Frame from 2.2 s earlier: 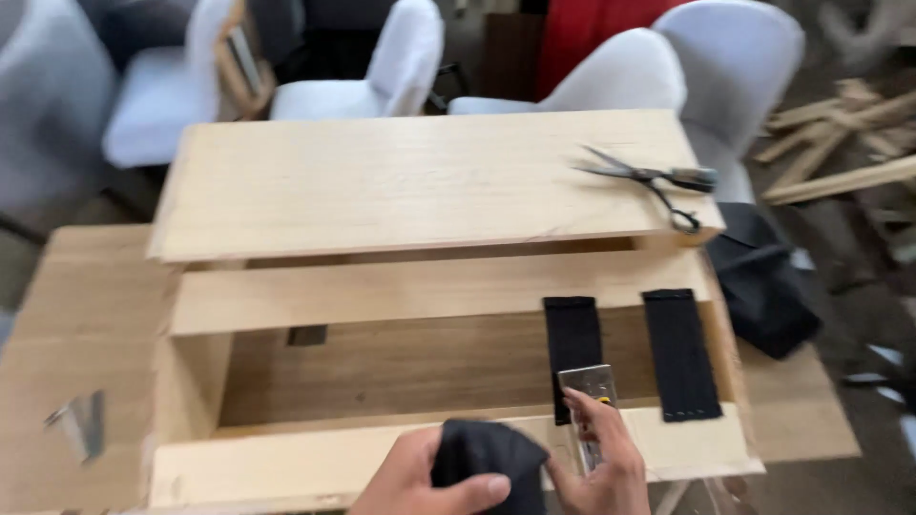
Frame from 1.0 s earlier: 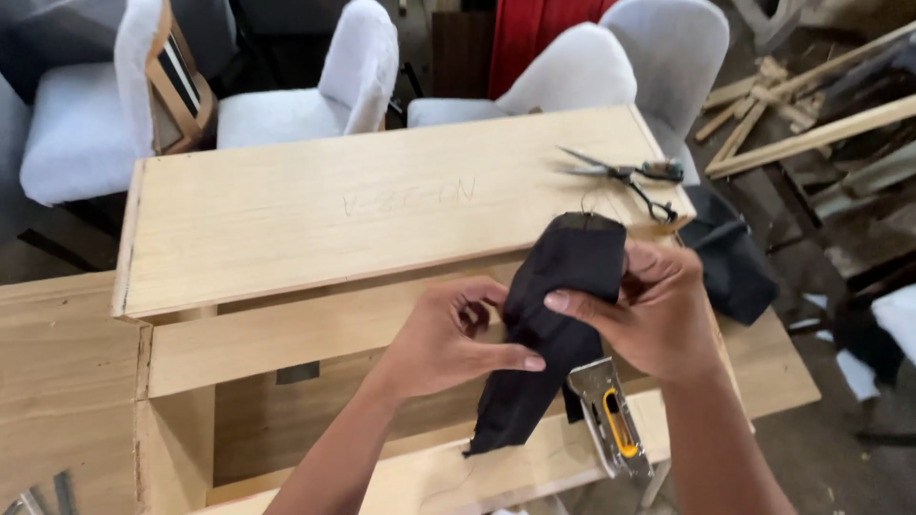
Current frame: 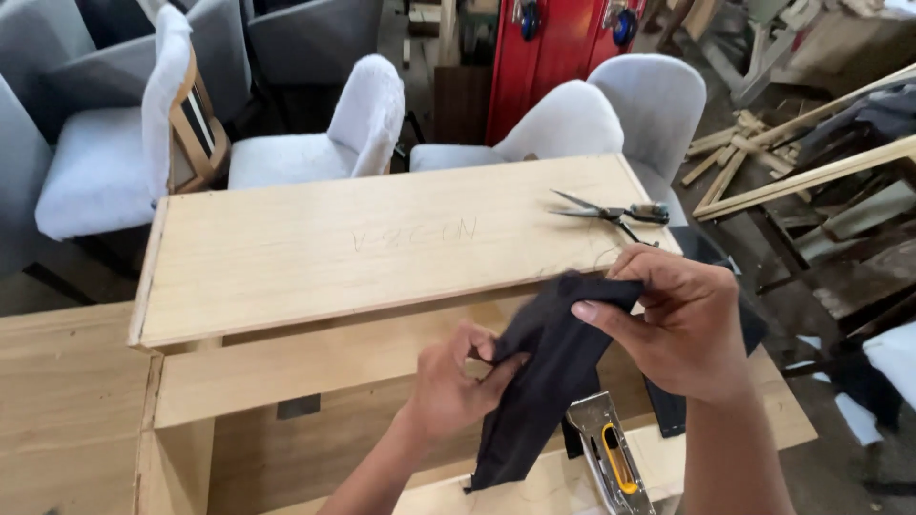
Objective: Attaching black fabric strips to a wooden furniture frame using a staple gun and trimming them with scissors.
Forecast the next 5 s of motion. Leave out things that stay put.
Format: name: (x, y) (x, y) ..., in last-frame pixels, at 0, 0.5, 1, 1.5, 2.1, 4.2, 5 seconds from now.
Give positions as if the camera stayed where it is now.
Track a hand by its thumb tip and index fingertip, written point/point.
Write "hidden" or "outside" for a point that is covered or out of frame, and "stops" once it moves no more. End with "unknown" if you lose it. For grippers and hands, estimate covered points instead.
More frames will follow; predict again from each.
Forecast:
long black fabric strip: (547, 369) (543, 374) (511, 363) (501, 346) (485, 328) (528, 336) (483, 329)
chrome and yellow staple gun: (610, 452) (610, 452) (610, 452) (610, 452) (610, 452) hidden (470, 344)
left hand: (518, 360)/(484, 364) (510, 362)/(516, 357) (503, 323)/(471, 356) (466, 284)/(437, 235) (501, 339)/(487, 317) (520, 320)/(528, 316) (488, 319)/(479, 328)
right hand: (579, 311)/(611, 310) (560, 288)/(629, 292) (541, 361)/(525, 314) (522, 316)/(526, 304) (487, 265)/(497, 252) unknown

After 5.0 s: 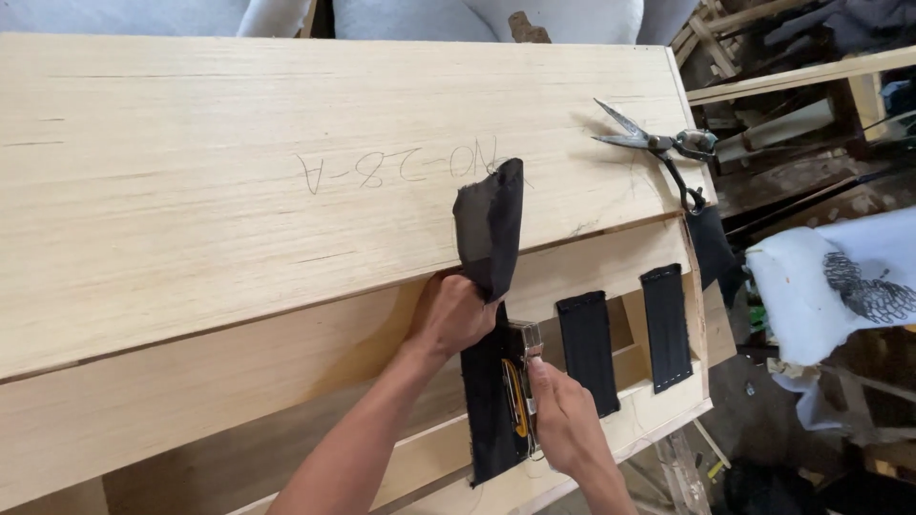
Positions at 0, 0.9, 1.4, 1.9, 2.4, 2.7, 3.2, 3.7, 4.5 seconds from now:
long black fabric strip: (491, 308) (495, 326) (488, 318) (483, 309) (490, 314) (494, 314) (489, 309) stops
chrome and yellow staple gun: (521, 386) (568, 468) (571, 470) (498, 420) (498, 412) (503, 436) (502, 435) (509, 398) (507, 407)
left hand: (496, 293)/(486, 307) (486, 339)/(444, 346) (480, 327)/(439, 343) (477, 322)/(440, 341) (484, 326)/(445, 343) (498, 335)/(459, 345) (489, 321)/(455, 342) (489, 317)/(451, 339) (474, 325)/(450, 347)
right hand: (537, 358)/(535, 403) (542, 487)/(558, 489) (575, 467)/(581, 470) (510, 388)/(504, 431) (502, 391)/(504, 440) (484, 456)/(512, 434) (496, 441)/(501, 450) (521, 370)/(520, 421) (517, 394)/(514, 404)

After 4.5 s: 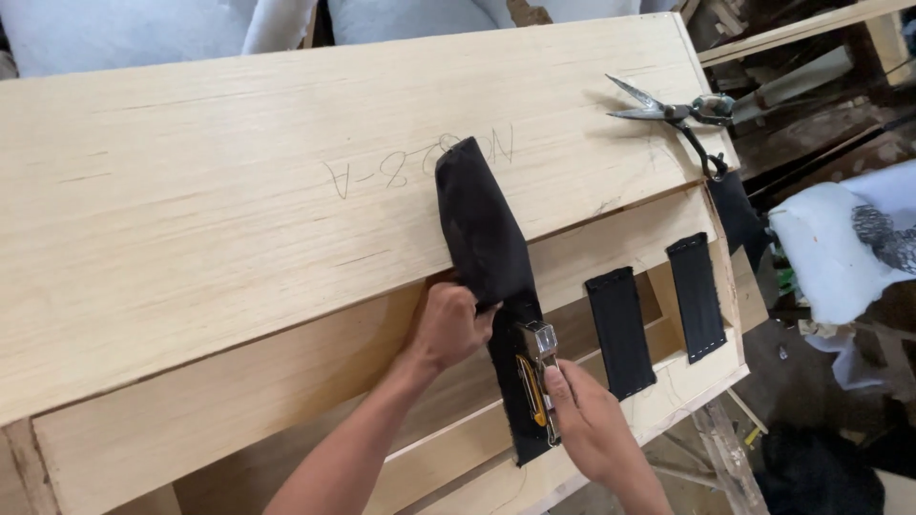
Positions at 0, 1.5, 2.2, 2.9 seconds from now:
chrome and yellow staple gun: (538, 381) (552, 401) (554, 364) (582, 411)
left hand: (498, 307)/(476, 330) (515, 298)/(485, 322) (520, 293)/(486, 323) (513, 290)/(480, 317)
right hand: (547, 368)/(544, 380) (540, 415)/(562, 424) (559, 350)/(562, 389) (590, 402)/(588, 427)

